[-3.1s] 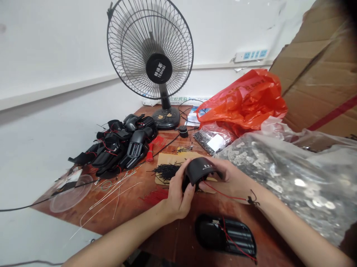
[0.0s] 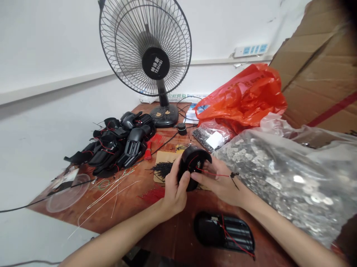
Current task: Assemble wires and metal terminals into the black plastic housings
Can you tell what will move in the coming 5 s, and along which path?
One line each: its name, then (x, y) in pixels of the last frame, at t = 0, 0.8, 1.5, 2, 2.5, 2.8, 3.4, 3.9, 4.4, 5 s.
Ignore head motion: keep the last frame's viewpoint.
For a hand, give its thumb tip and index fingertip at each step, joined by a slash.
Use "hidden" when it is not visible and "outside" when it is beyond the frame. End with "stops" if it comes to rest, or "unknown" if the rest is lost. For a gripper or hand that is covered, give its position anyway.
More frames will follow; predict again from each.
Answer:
black plastic battery housing with red wire: (194, 166) (194, 166) (196, 165) (197, 163) (196, 162) (194, 157) (187, 154) (191, 155) (199, 150) (193, 154)
left hand: (184, 176)/(183, 158) (180, 180)/(180, 157) (186, 181)/(179, 156) (190, 176)/(185, 154) (188, 171)/(184, 153) (189, 168)/(181, 149) (189, 168)/(177, 151) (194, 177)/(180, 151) (195, 175)/(183, 150) (196, 173)/(184, 150)
right hand: (193, 175)/(190, 158) (196, 176)/(190, 157) (193, 173)/(192, 152) (193, 170)/(191, 155) (193, 169)/(192, 151) (196, 164)/(197, 148) (196, 167)/(196, 148) (191, 172)/(189, 157) (194, 169)/(190, 161) (197, 162)/(191, 152)

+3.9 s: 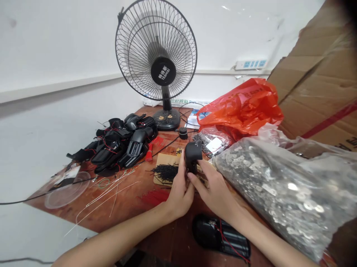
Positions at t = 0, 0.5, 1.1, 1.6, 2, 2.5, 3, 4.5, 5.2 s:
black plastic battery housing with red wire: (192, 158) (201, 154) (195, 157) (196, 165) (197, 164) (197, 164) (197, 165) (198, 169) (196, 169)
left hand: (194, 179)/(182, 154) (195, 178)/(184, 153) (197, 176)/(185, 153) (199, 181)/(190, 155) (198, 179)/(190, 156) (196, 179)/(188, 156) (191, 173)/(196, 156) (189, 172)/(189, 170) (190, 172)/(189, 157)
right hand: (192, 175)/(190, 160) (195, 171)/(191, 164) (199, 164)/(192, 156) (202, 159)/(195, 169) (203, 158)/(192, 165) (203, 158)/(193, 163) (204, 155)/(196, 173) (195, 172)/(198, 152) (198, 173)/(198, 149)

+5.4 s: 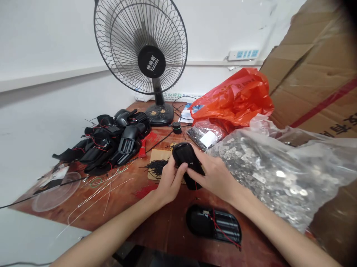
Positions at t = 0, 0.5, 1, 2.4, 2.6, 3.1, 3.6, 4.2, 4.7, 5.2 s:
black plastic battery housing with red wire: (189, 165) (189, 166) (189, 167) (191, 172) (191, 173) (191, 173) (187, 167) (192, 171) stops
left hand: (184, 167)/(183, 150) (183, 168)/(182, 150) (181, 167)/(182, 150) (185, 168)/(186, 152) (184, 168)/(187, 152) (183, 168)/(186, 154) (180, 162)/(184, 152) (188, 174)/(190, 160) (188, 174)/(190, 160) (187, 174)/(188, 162)
right hand: (190, 168)/(190, 144) (190, 170)/(188, 147) (189, 171)/(187, 151) (191, 171)/(184, 156) (190, 172)/(184, 162) (189, 173)/(182, 162) (190, 166)/(190, 155) (194, 168)/(194, 168) (194, 170)/(194, 170) (191, 170)/(189, 168)

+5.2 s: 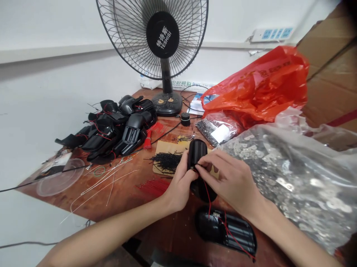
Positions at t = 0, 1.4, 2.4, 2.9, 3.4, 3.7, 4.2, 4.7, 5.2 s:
left hand: (197, 171)/(198, 158) (194, 178)/(192, 150) (195, 174)/(199, 152) (197, 175)/(200, 157) (196, 163)/(199, 154) (198, 164)/(198, 155) (203, 167)/(200, 154) (203, 167)/(203, 157) (201, 165)/(202, 155)
right hand: (203, 167)/(201, 166) (204, 168)/(204, 140) (199, 171)/(194, 155) (198, 170)/(193, 154) (204, 165)/(194, 148) (208, 164)/(195, 147) (210, 171)/(196, 146) (207, 170)/(196, 148) (207, 170)/(196, 146)

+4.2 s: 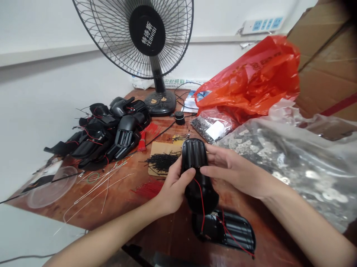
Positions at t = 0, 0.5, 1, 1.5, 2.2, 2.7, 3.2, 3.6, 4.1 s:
black plastic battery housing with red wire: (198, 175) (198, 175) (196, 172) (195, 171) (196, 172) (189, 163) (195, 159) (186, 155) (192, 148)
left hand: (196, 168)/(195, 153) (197, 168)/(198, 156) (194, 165)/(197, 155) (190, 165)/(193, 150) (197, 165)/(196, 154) (185, 163)/(187, 146) (191, 163)/(193, 147) (200, 170)/(184, 145) (192, 171)/(172, 139)
right hand: (202, 172)/(188, 146) (200, 171)/(188, 148) (200, 170)/(188, 146) (201, 167)/(189, 146) (201, 170)/(189, 147) (199, 158)/(196, 154) (203, 154)/(201, 163) (196, 166)/(184, 151) (204, 164)/(191, 145)

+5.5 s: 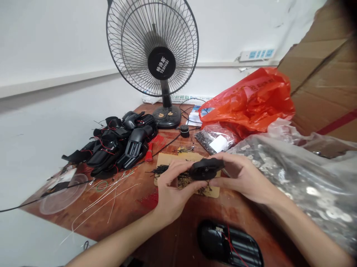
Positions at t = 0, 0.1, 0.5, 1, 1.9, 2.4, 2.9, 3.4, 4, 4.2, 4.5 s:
black plastic battery housing with red wire: (205, 169) (205, 169) (207, 170) (205, 168) (201, 161) (206, 174) (204, 172) (209, 171) (221, 174) (226, 177) (221, 177)
left hand: (200, 187)/(194, 167) (201, 187)/(194, 167) (203, 186)/(196, 169) (202, 186)/(196, 170) (190, 162)/(195, 156) (205, 175)/(206, 162) (208, 181)/(200, 159) (214, 180)/(204, 156) (212, 182)/(204, 159) (208, 173)/(202, 157) (205, 172)/(204, 158)
right hand: (212, 185)/(205, 167) (212, 187)/(206, 168) (213, 187)/(206, 167) (210, 185)/(203, 171) (202, 182)/(196, 164) (220, 165)/(203, 160) (219, 154)/(223, 135) (224, 172)/(222, 156) (224, 176)/(225, 167) (226, 185)/(230, 169) (225, 186)/(224, 168)

